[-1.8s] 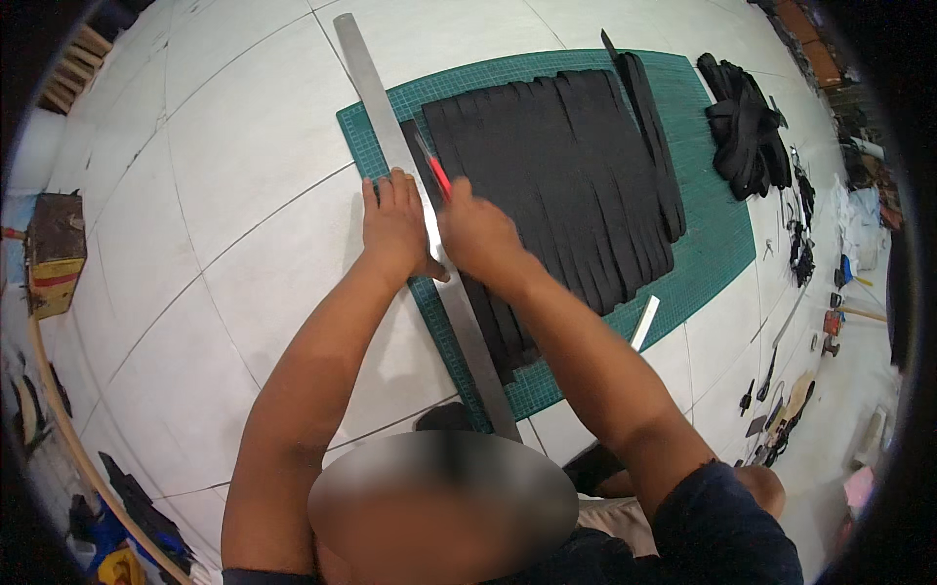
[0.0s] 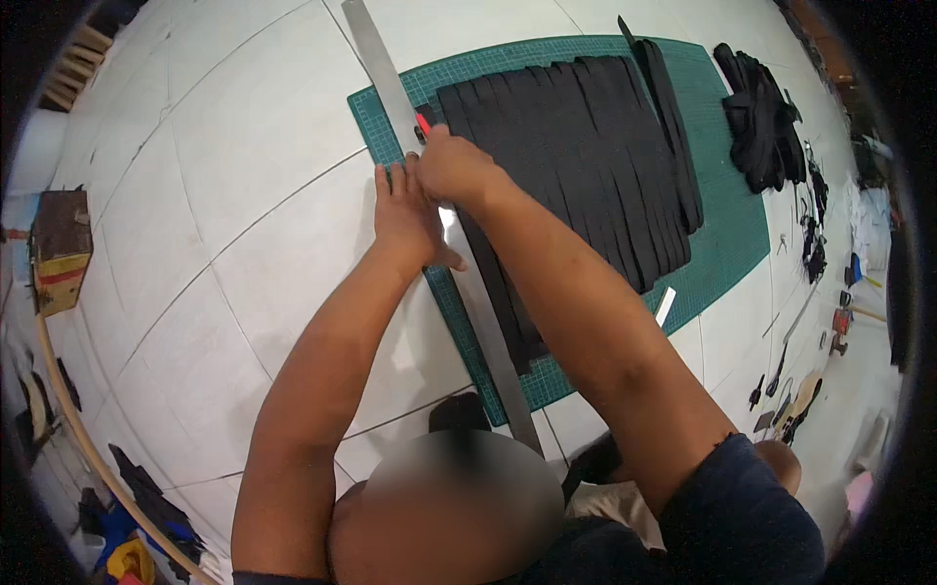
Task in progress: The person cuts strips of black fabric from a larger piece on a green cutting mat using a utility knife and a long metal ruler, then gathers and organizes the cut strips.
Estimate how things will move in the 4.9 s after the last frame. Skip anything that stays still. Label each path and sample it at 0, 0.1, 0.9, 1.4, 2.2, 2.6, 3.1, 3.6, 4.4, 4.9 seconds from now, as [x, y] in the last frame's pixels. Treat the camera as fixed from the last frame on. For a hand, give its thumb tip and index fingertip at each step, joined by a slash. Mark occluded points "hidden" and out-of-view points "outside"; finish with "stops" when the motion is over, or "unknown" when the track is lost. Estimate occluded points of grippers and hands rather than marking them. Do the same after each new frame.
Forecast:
red utility knife: [425, 127] [444, 160] [446, 185] [434, 145] [515, 348] [527, 354] [544, 378] [502, 366] [512, 342] [507, 339]
long metal ruler: [447, 222] [450, 228] [442, 223] [450, 238] [455, 250] [446, 234] [449, 238] [449, 238] [449, 238] [473, 285]
folded black fabric strip: [483, 260] [483, 260] [483, 260] [483, 260] [483, 260] [483, 260] [464, 219] [491, 217] [495, 205] [466, 219]
left hand: [457, 268]/[435, 172] [456, 262]/[429, 163] [436, 245]/[414, 154] [453, 265]/[427, 159] [449, 263]/[418, 157] [451, 254]/[411, 154] [446, 133]/[421, 105] [500, 96]/[474, 79] [496, 87]/[475, 71] [502, 263]/[487, 203]
right hand: [424, 160]/[446, 150] [443, 203]/[463, 187] [445, 225]/[466, 213] [427, 169]/[449, 166] [522, 385]/[535, 372] [531, 386]/[546, 376] [540, 405]/[551, 391] [506, 393]/[518, 378] [515, 370]/[527, 367] [515, 378]/[526, 368]

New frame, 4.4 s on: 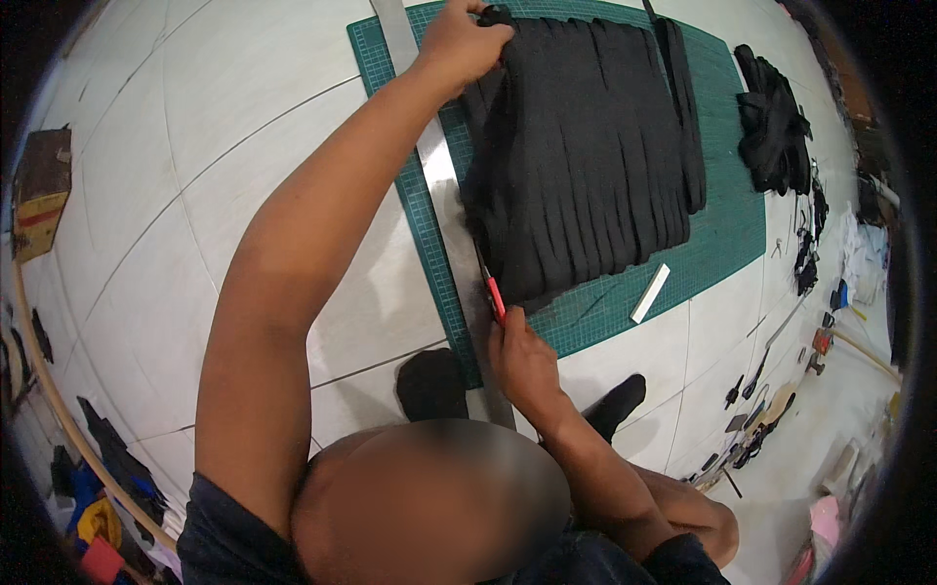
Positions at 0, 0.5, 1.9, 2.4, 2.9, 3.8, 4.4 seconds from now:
red utility knife: [496, 298] [491, 295] [461, 316] [781, 240] [780, 305] [713, 313] [706, 309]
long metal ruler: [442, 183] [462, 230] [411, 169] [658, 60] [707, 108] [683, 124] [677, 131]
long black fabric strip: hidden hidden [447, 96] [447, 96] [471, 163] [428, 148] [426, 154]
folded black fabric strip: [495, 146] [463, 157] stops
left hand: [512, 28]/[492, 13] [495, 212]/[486, 146] [343, 119]/[338, 113] [405, 73]/[381, 44] [468, 62]/[421, 35] [359, 61]/[354, 51] [359, 55]/[350, 45]
right hand: [497, 329]/[510, 327] [495, 337]/[508, 328] [449, 345]/[475, 324] [745, 266]/[769, 244] [754, 318]/[771, 313] [694, 325]/[707, 323] [684, 318]/[695, 319]

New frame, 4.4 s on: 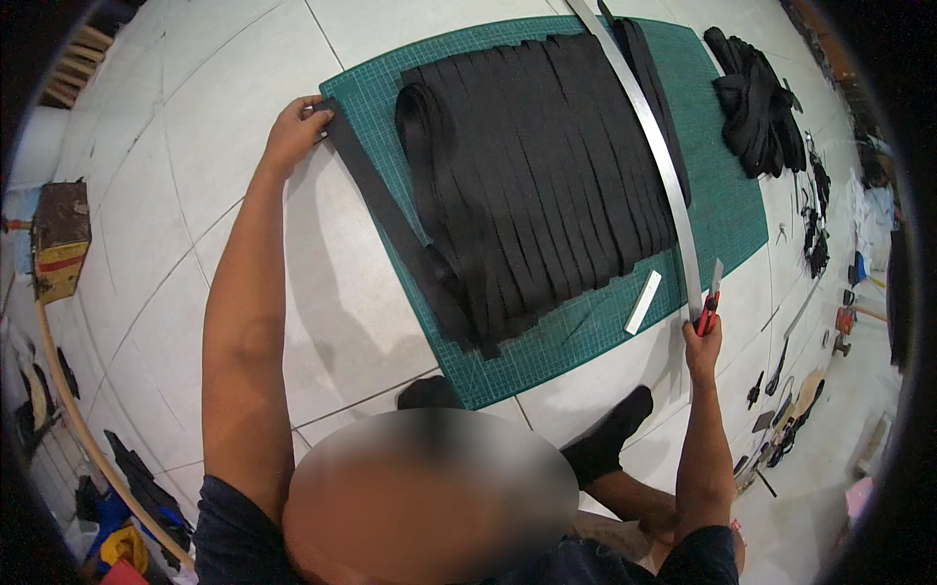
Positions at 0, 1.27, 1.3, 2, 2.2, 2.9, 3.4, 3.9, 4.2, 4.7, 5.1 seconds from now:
red utility knife: [709, 310] [752, 295] [749, 288] [748, 273] [750, 288] [734, 285] [721, 293] [727, 330] [734, 336] stops
long metal ruler: [650, 132] [739, 163] [736, 158] [734, 200] stops
long black fabric strip: [379, 202] [254, 205] [235, 207] [225, 122] [510, 31] [697, 113] [641, 56] [760, 132] [817, 194] [864, 316] [746, 293]
left hand: [331, 111]/[325, 100] [140, 141]/[144, 146] [125, 145]/[130, 150] unknown
right hand: [687, 322]/[698, 322] [728, 298]/[742, 309] [725, 293]/[739, 303] [738, 271]/[737, 276] [744, 285]/[741, 286] [732, 287]/[728, 275] [722, 297]/[712, 305] [720, 336]/[722, 339] [723, 297]/[731, 292] [613, 247]/[609, 210] [722, 245]/[703, 243]

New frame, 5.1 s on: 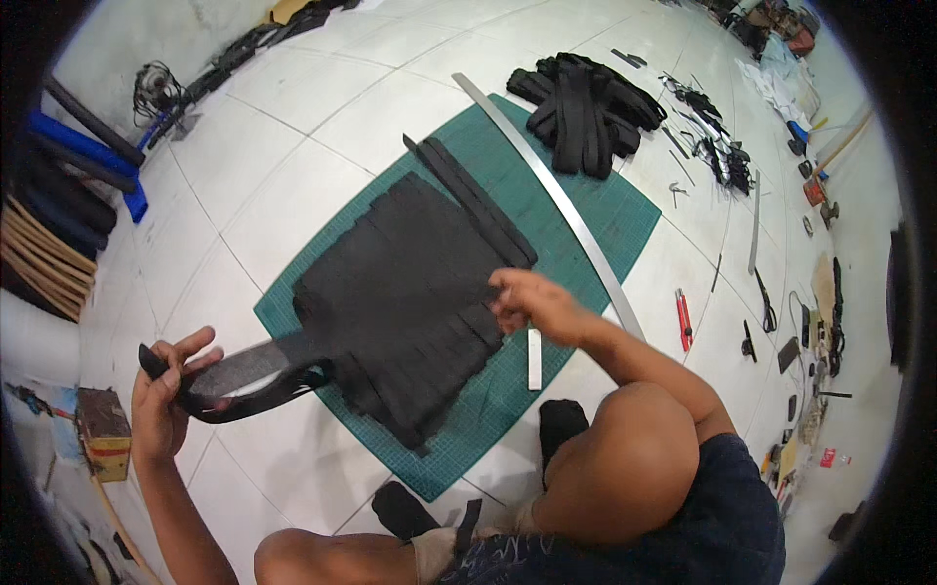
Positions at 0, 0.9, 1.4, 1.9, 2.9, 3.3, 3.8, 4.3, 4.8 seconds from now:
small white rectangular case: [534, 360] [534, 360] [527, 350] [588, 231] [596, 246] stops
long black fabric strip: [263, 377] [387, 455] [380, 458] stops
bunch of black fabric strips: [432, 260] [432, 260] [432, 260] [432, 260] [451, 256] [451, 254] [448, 259] [456, 268] [459, 265]
left hand: [174, 370]/[179, 364] [264, 460]/[259, 458] [228, 436]/[203, 426] [463, 353]/[452, 317] [505, 328]/[492, 307] [503, 332]/[492, 312] [501, 336]/[492, 315] [551, 359]/[523, 322] [551, 358]/[514, 321]
right hand: [497, 289]/[488, 297] [626, 361]/[639, 360] [526, 367]/[544, 336] [571, 246]/[583, 228] [520, 263]/[527, 262] [498, 295]/[518, 271] [493, 291]/[514, 257] stops

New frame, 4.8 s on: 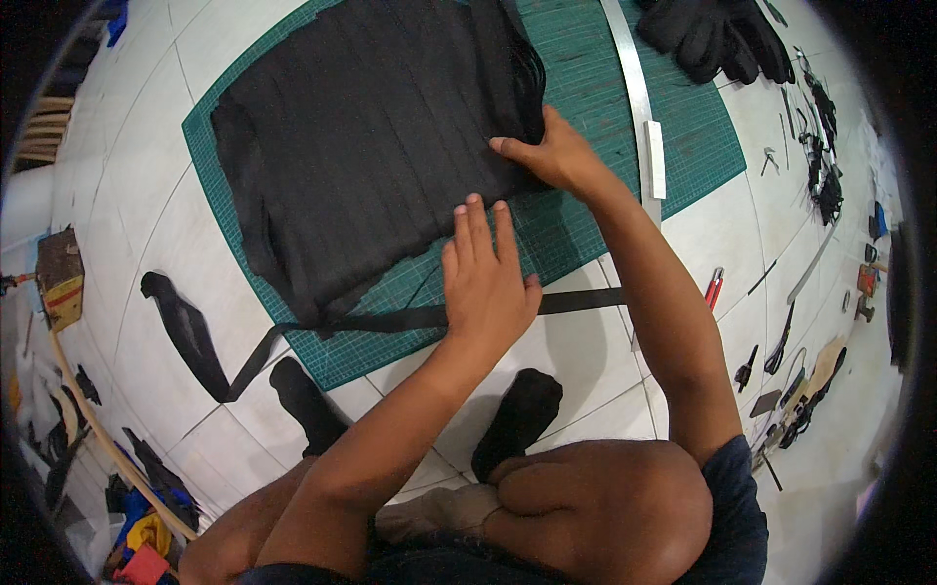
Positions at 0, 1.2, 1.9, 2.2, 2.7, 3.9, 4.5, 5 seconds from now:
bunch of black fabric strips: [444, 99] [433, 97] [428, 98] [430, 96] [430, 98] [433, 89] [438, 87] [451, 73]
left hand: [526, 275]/[494, 205] [491, 260]/[434, 210] [477, 216]/[404, 196] [468, 199]/[386, 194] [485, 208]/[404, 182] [463, 184]/[419, 158] [471, 150]/[401, 175] [504, 126]/[469, 138]
right hand: [491, 148]/[541, 111] [487, 149]/[538, 112] [490, 147]/[531, 117] [491, 145]/[535, 118] [494, 145]/[547, 118] [488, 152]/[523, 133] [486, 146]/[526, 129] [508, 130]/[515, 141]

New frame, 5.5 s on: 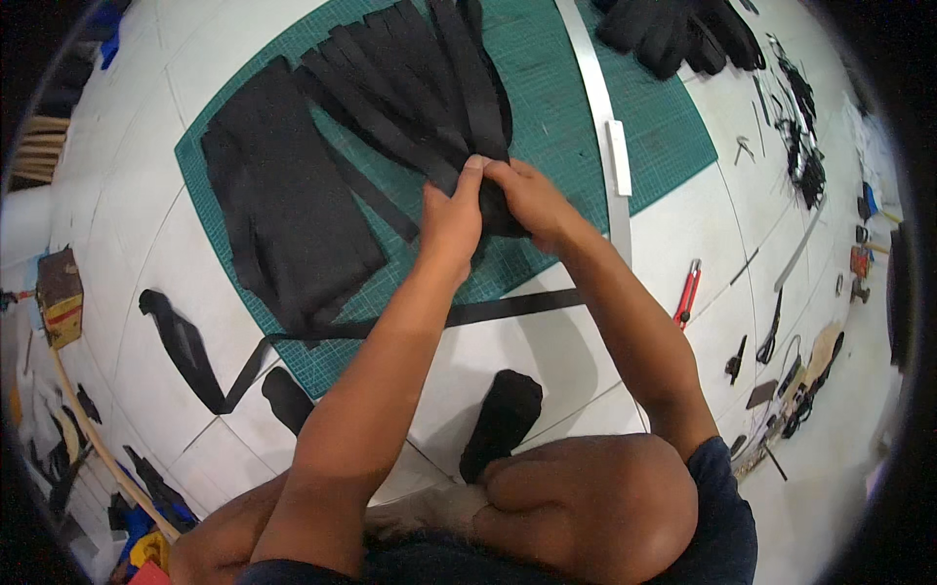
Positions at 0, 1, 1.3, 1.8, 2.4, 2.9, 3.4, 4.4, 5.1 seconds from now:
long black fabric strip: [272, 338] [272, 338] [300, 330] [283, 369] [317, 363] [343, 338] [362, 332] [327, 373] [314, 374]
bunch of black fabric strips: [425, 105] [476, 240] [476, 240] [465, 240] [469, 215] [464, 206] [459, 199] [470, 219] [470, 219]
left hand: [480, 160]/[459, 171] [416, 346]/[409, 347] [389, 330]/[389, 312] [400, 305]/[385, 313] [493, 321]/[507, 307] [467, 314]/[464, 312] [464, 310]/[461, 320] [471, 317]/[477, 318] [462, 326]/[457, 327]
right hand: [489, 160]/[480, 180] [573, 309]/[582, 312] [599, 289]/[605, 275] [550, 297]/[556, 289] [504, 332]/[499, 313] [457, 309]/[454, 296] [471, 316]/[466, 305] [504, 318]/[495, 302] [515, 356]/[511, 343]

